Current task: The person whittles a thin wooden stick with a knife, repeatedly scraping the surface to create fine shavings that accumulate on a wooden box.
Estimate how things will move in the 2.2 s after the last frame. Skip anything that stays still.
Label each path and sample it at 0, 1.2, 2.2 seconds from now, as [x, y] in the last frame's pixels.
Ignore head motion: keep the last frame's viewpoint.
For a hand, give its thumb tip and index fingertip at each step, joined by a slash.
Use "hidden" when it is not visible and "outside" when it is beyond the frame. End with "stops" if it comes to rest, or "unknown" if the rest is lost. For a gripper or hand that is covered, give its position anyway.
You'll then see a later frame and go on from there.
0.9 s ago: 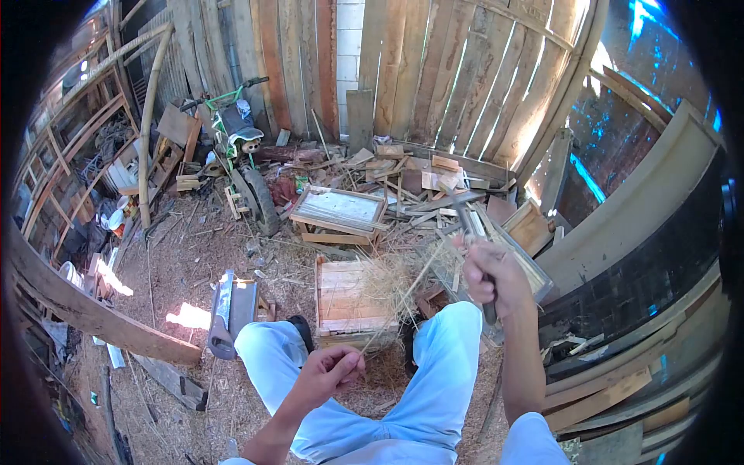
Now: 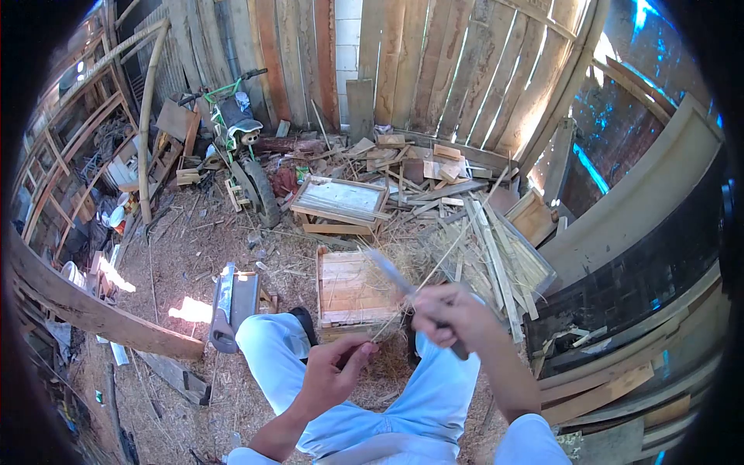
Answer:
knife with dark handle: [416, 300] [485, 256] [426, 305]
thin wooden stick: [442, 258] [445, 286] [453, 260]
left hand: [368, 347]/[372, 343] [371, 359]/[370, 354] [376, 347]/[384, 353]
right hand: [422, 298]/[420, 317] [486, 239]/[465, 247] [432, 309]/[407, 309]

